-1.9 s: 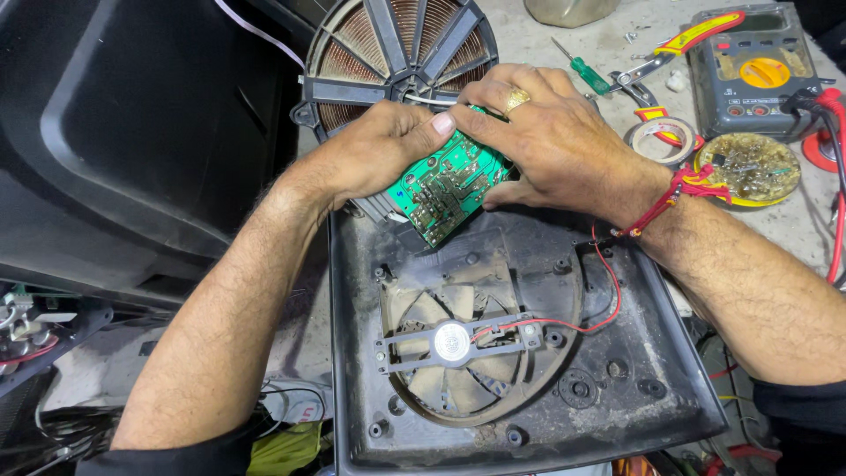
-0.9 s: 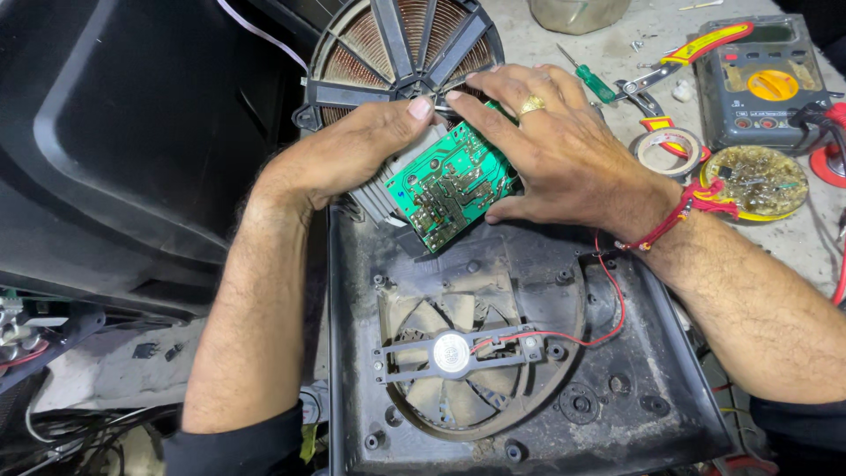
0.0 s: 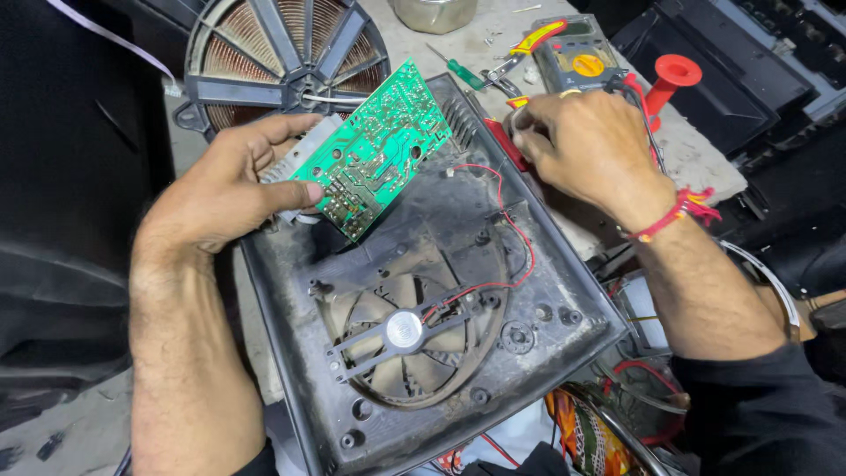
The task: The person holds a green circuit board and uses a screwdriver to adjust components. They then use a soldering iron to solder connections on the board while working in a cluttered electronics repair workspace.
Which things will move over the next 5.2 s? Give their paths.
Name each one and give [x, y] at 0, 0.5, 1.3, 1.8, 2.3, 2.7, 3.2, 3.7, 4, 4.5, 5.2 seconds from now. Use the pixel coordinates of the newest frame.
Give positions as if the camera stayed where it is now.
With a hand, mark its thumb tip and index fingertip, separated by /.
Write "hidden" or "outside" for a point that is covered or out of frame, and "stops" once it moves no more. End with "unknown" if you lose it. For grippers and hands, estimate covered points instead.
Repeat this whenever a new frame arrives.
green circuit board with heatsink: [374, 152] [363, 156] [368, 159] [364, 161] [360, 160] [363, 160] [366, 168] [365, 162] [368, 166] [359, 160] [360, 159]
red-handled screwdriver: [504, 140] [507, 157] [465, 240] [449, 232] [451, 210] [420, 238] [440, 236] [468, 238] [463, 247] [476, 241] [402, 212]
left hand: [322, 198]/[334, 130] [309, 200]/[315, 125] [311, 202]/[317, 126] [313, 203]/[315, 123] [312, 203]/[317, 131] [313, 202]/[317, 135] [314, 201]/[315, 141] [314, 200]/[309, 139] [320, 200]/[314, 138] [311, 193]/[318, 140] [317, 178]/[313, 121]
right hand: [524, 140]/[529, 129] [541, 189]/[521, 145] [520, 265]/[532, 221] [501, 258]/[515, 208] [507, 211]/[515, 185] [486, 263]/[441, 218] [459, 274]/[489, 222] [528, 285]/[457, 223] [462, 273]/[452, 226] [490, 268]/[481, 221] [485, 266]/[432, 207]

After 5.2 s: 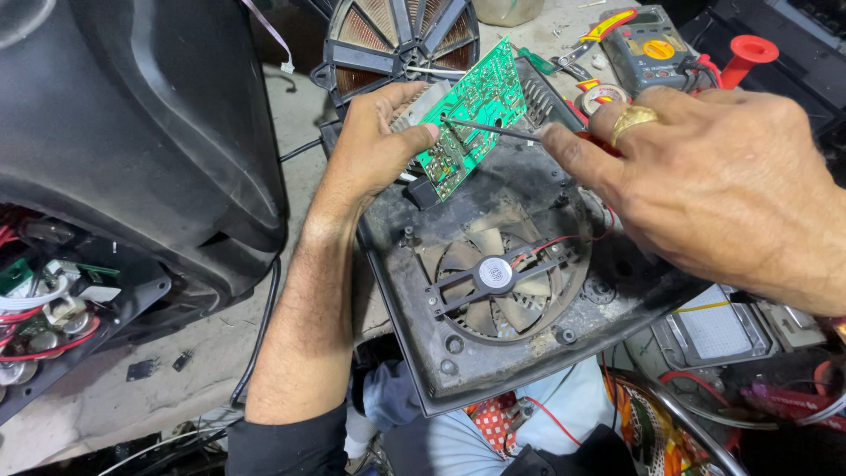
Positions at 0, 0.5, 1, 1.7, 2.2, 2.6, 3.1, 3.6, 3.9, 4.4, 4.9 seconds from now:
green circuit board with heatsink: [472, 119] [474, 119] [474, 116] [474, 115] [471, 112] [476, 116] [477, 112] [468, 107] [456, 106] [451, 108] [448, 108]
red-handled screwdriver: [545, 136] [555, 139] [640, 126] [592, 114] [602, 115] [610, 113] [610, 113] hidden hidden hidden hidden
small green-handled screwdriver: [533, 59] [533, 59] [533, 59] [533, 59] [533, 59] [533, 59] [533, 59] outside [507, 60] [468, 101] [459, 116]
left hand: [435, 134]/[433, 86] [439, 140]/[441, 89] [432, 134]/[431, 91] [429, 139]/[427, 94] [432, 145]/[426, 88] [426, 103]/[441, 100] [431, 114]/[442, 99] [422, 111]/[444, 87] [420, 100]/[444, 97] [420, 102]/[442, 101] [414, 95]/[435, 107]
right hand: [614, 186]/[569, 134] [591, 181]/[562, 139] [638, 141]/[649, 107] [592, 126]/[599, 105] [610, 141]/[620, 106] [650, 95]/[672, 74] [578, 45]/[583, 41] outside [504, 77]/[511, 60] [467, 124]/[468, 98] [458, 136]/[457, 119]

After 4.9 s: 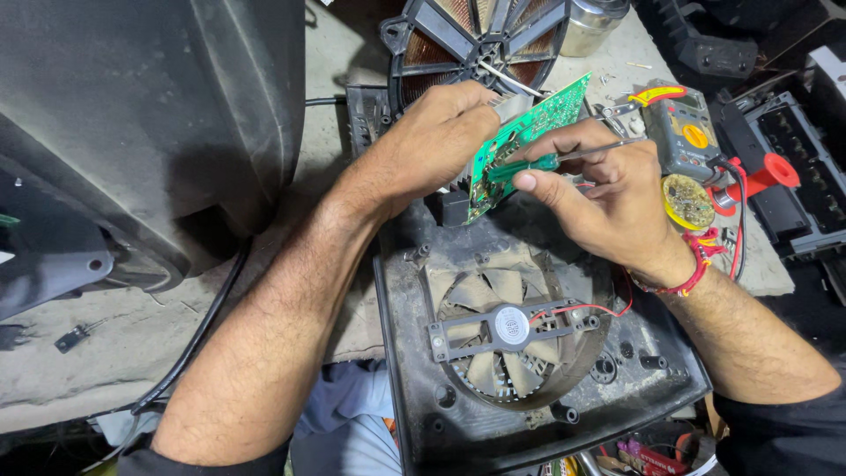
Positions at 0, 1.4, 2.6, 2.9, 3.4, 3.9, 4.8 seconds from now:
green circuit board with heatsink: [522, 141] [528, 142] [535, 147] [529, 151] [544, 147] [540, 145] [536, 148]
small green-handled screwdriver: [547, 163] [559, 159] [548, 164] [593, 137] [562, 159] [556, 157] [543, 162]
left hand: [492, 112]/[504, 133] [512, 106]/[501, 143] [503, 114]/[513, 143] [496, 123]/[511, 130] [479, 134]/[505, 127] [482, 130]/[506, 124] [495, 128]/[511, 133]
right hand: [525, 179]/[530, 158] [530, 169]/[544, 146] [520, 177]/[542, 173] [569, 148]/[577, 130] [548, 173]/[549, 156] [545, 173]/[546, 152] [532, 178]/[534, 163]

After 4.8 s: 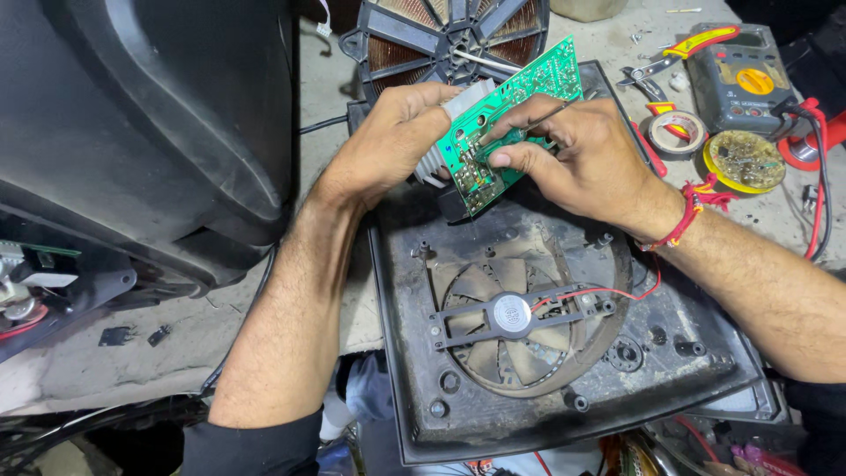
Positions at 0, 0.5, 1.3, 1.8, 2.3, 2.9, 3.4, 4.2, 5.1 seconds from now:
green circuit board with heatsink: [506, 124] [505, 129] [506, 129] [499, 124] [498, 124] [499, 127] [496, 130] [494, 133] [491, 138]
small green-handled screwdriver: [514, 138] [548, 163] [541, 157] [662, 188] stops
yellow and red wire cutters: [662, 66] [662, 66] [662, 66] [659, 58] [663, 34] [663, 133] [585, 166] [542, 196] [535, 202]
left hand: [457, 112]/[482, 113] [450, 107]/[477, 102] [457, 133]/[477, 99] [441, 135]/[465, 99] [440, 126]/[471, 96] [448, 121]/[472, 100] [446, 126]/[473, 95] [457, 140]/[485, 122] [456, 141]/[473, 129]
right hand: [499, 156]/[500, 141] [544, 188]/[550, 154] [538, 165]/[557, 156] [637, 92]/[665, 87] [649, 77]/[679, 64] [734, 127]/[738, 108] [538, 222]/[605, 94] [526, 246]/[532, 171] [522, 249]/[529, 166]

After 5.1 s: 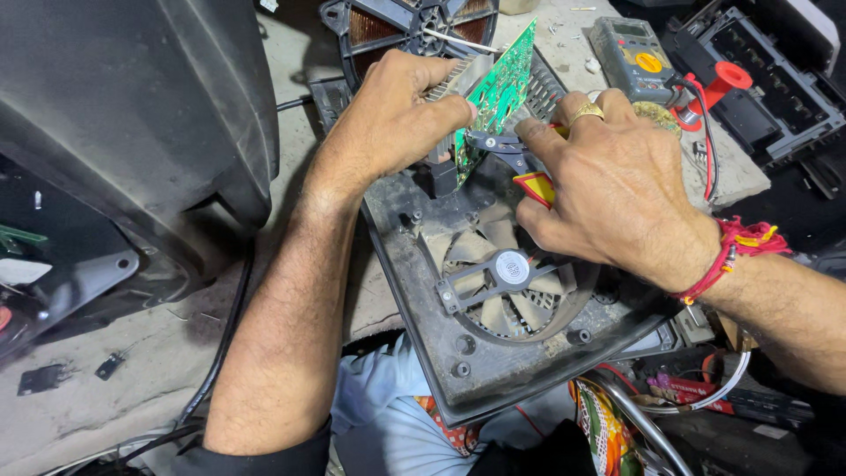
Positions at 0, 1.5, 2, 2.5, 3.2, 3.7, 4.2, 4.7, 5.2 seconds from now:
yellow and red wire cutters: [524, 165] [639, 70] [565, 87] [568, 56] stops
yellow and red soldering iron: [702, 240] [702, 240] hidden hidden hidden [668, 203] [661, 201] [610, 189] [607, 179]
left hand: [465, 107]/[473, 98] [461, 113]/[459, 68] [442, 120]/[426, 58] [452, 118]/[437, 81] [446, 107]/[445, 82] [448, 108]/[451, 78] [446, 105]/[448, 75] [447, 102]/[448, 71] [441, 106]/[443, 75]
right hand: [529, 202]/[529, 127] [623, 112]/[647, 41] [560, 58]/[564, 33] unknown

